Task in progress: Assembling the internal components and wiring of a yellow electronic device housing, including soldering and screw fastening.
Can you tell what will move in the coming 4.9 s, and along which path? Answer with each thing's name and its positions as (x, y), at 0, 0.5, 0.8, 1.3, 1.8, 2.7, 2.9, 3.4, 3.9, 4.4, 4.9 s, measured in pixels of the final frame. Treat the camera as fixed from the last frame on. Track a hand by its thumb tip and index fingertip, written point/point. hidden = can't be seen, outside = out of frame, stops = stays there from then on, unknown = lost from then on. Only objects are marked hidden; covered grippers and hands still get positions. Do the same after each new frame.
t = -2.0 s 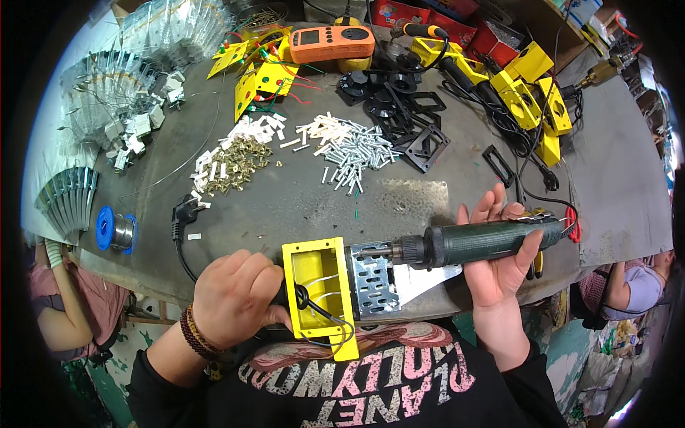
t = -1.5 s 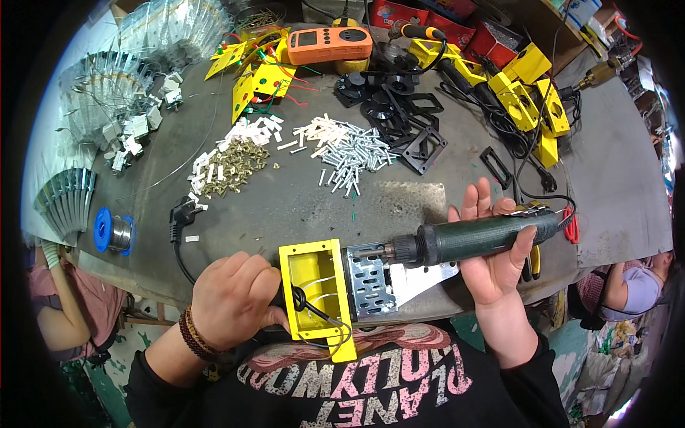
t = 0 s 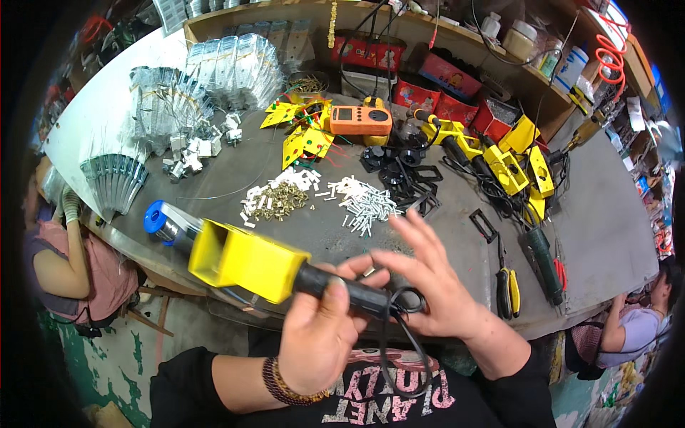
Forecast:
yellow housing with metal plate and black handle: (248, 262) (335, 273) (374, 286) (403, 290) (386, 285) (390, 256) stops
yellow cover plate with red and green wires: (293, 148) (293, 148) (293, 148) (293, 148) (293, 148) (354, 264) (357, 271) (361, 275) (360, 277) (357, 278) (361, 270)
left hand: (332, 280)/(348, 271) (353, 337)/(356, 310) (306, 309)/(305, 254) (246, 231)/(244, 222) (271, 141)/(262, 137) (333, 294)/(333, 277) (324, 304)/(326, 286) (333, 296)/(336, 286) (324, 290)/(324, 282) (335, 308)/(334, 301) (351, 315)/(345, 295)
right hand: (388, 306)/(384, 244) (409, 328)/(392, 293) (466, 308)/(440, 280) (448, 303)/(454, 275) (454, 302)/(461, 285) (339, 292)/(336, 266) (344, 299)/(343, 286) (348, 307)/(350, 296) (361, 304)/(366, 298) (356, 305)/(367, 299) (361, 302)/(363, 294)

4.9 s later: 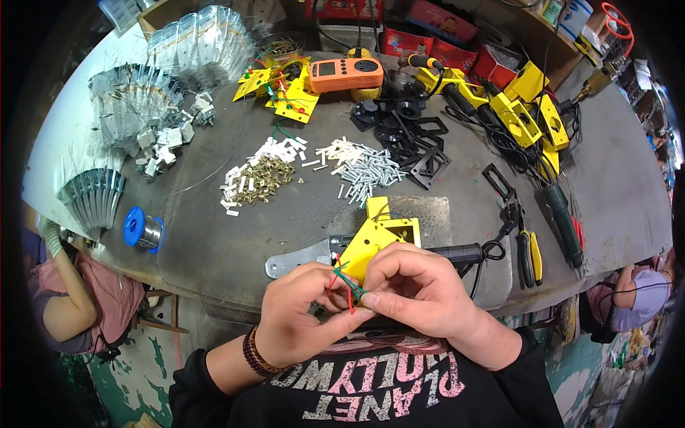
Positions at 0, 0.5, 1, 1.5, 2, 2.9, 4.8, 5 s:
yellow cover plate with red and green wires: (365, 249) (367, 257) (274, 223) (296, 239) (308, 254) (313, 254) (316, 251) (321, 274)
left hand: (360, 308)/(349, 286) (358, 311)/(350, 305) (197, 231)/(210, 225) (323, 274)/(332, 262) (376, 285)/(380, 280) (380, 296)/(386, 288) (388, 299)/(391, 289) (377, 307)/(390, 291)
right hand: (370, 296)/(371, 285) (372, 287)/(374, 279) (416, 258)/(415, 252) (397, 285)/(403, 281) (413, 301)/(407, 287) (401, 295)/(411, 287) (415, 299)/(414, 282) (414, 296)/(416, 283)

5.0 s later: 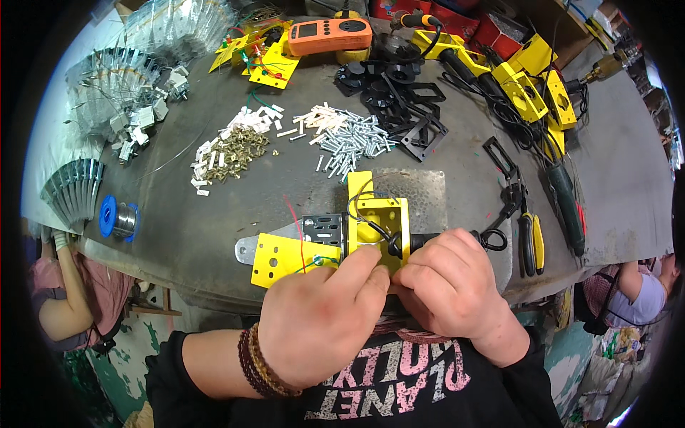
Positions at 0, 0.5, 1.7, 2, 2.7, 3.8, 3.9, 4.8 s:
yellow cover plate with red and green wires: (291, 262) (273, 257) (269, 261) (268, 263) (278, 268) (270, 265) stops
small white insulating sleeve: hidden hidden hidden hidden hidden (418, 249) (415, 249) (393, 262)
left hand: (358, 299)/(373, 280) (367, 290)/(369, 282) (382, 284)/(372, 277) (377, 277)/(365, 272) (392, 280)/(372, 275) (385, 268)/(376, 260) (383, 266)/(374, 259) (383, 273)/(380, 257)
right hand: (401, 287)/(404, 273) (396, 285)/(405, 278) (408, 282)/(414, 268) (434, 265)/(447, 285) (409, 278)/(416, 269) (429, 257)/(423, 246) (427, 258)/(420, 249) (410, 268)/(410, 255)

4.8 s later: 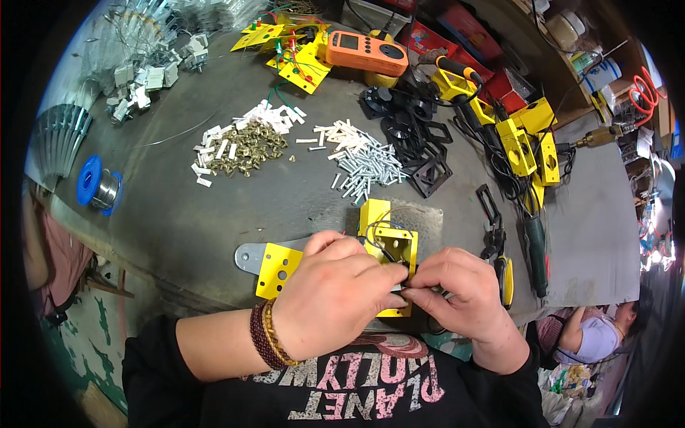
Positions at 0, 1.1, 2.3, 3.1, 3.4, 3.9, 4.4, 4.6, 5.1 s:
yellow cover plate with red and green wires: (278, 272) (323, 286) (329, 289) (308, 315) (311, 318) (310, 319) (309, 319) (307, 314) hidden
small white insulating sleeve: (397, 287) (377, 282) (377, 282) hidden hidden hidden hidden hidden hidden
left hand: (386, 296)/(390, 282) (337, 274)/(346, 233) (322, 287)/(330, 284) (383, 276)/(383, 271) (389, 278)/(387, 269) (379, 280)/(386, 266) (384, 282)/(370, 277) (386, 287)/(374, 278) (385, 276)/(385, 265)
right hand: (409, 294)/(414, 283) (377, 272)/(396, 256) (397, 271)/(402, 255) (409, 265)/(406, 252) (405, 266)/(413, 258) (404, 276)/(409, 266) (411, 279)/(414, 268) (414, 280)/(418, 269) (451, 344)/(460, 333)

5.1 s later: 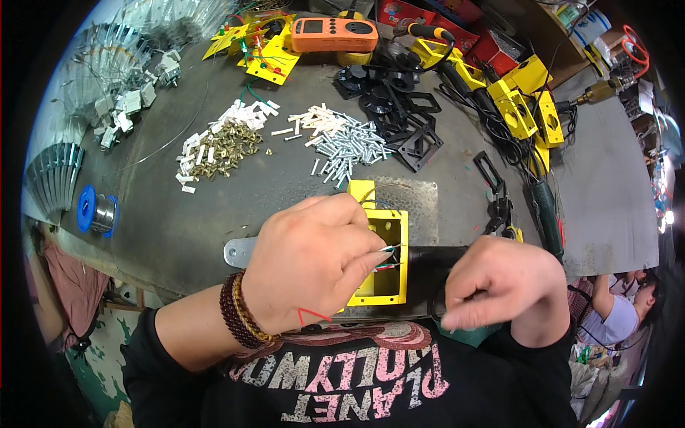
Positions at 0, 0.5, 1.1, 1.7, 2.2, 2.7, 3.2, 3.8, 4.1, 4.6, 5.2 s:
yellow cover plate with red and green wires: hidden hidden (252, 262) (298, 290) (337, 310) (329, 310) (304, 299) stops
small white insulating sleeve: hidden hidden hidden hidden hidden hidden hidden (363, 218) (369, 230) (366, 231) hidden
left hand: (371, 260)/(370, 249) (362, 265)/(363, 258) (377, 273)/(374, 259) (369, 261)/(374, 252) (368, 261)/(357, 256) (361, 270)/(351, 257) (271, 124)/(262, 119) (347, 220)/(353, 208) (349, 233)/(357, 219) (345, 236)/(359, 228) (352, 250)/(367, 243)
right hand: (453, 329)/(464, 317) (403, 263)/(413, 254) (399, 265)/(414, 260) (398, 251)/(411, 246) (397, 215)/(407, 204) (371, 214)/(363, 189) (410, 207)/(415, 181) (388, 237)/(385, 229) (377, 247)/(381, 239) (368, 249)/(373, 206) (361, 256)/(360, 210)

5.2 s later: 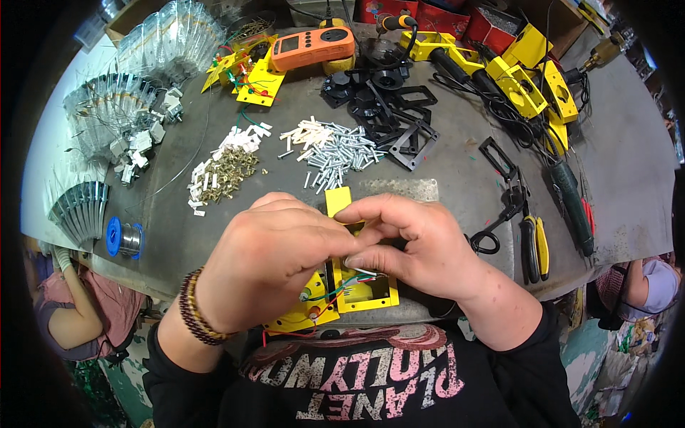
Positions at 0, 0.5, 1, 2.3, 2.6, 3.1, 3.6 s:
left hand: (337, 259)/(348, 252) (330, 240)/(319, 243) (346, 277)/(349, 265) (340, 258)/(342, 250) (341, 259)/(351, 237) (340, 255)/(340, 240) (346, 258)/(349, 251)
right hand: (349, 264)/(342, 220) (353, 255)/(354, 243) (374, 225)/(366, 217) (369, 245)/(364, 242) (372, 241)/(367, 240) (370, 251)/(377, 250) (375, 245)/(373, 233)

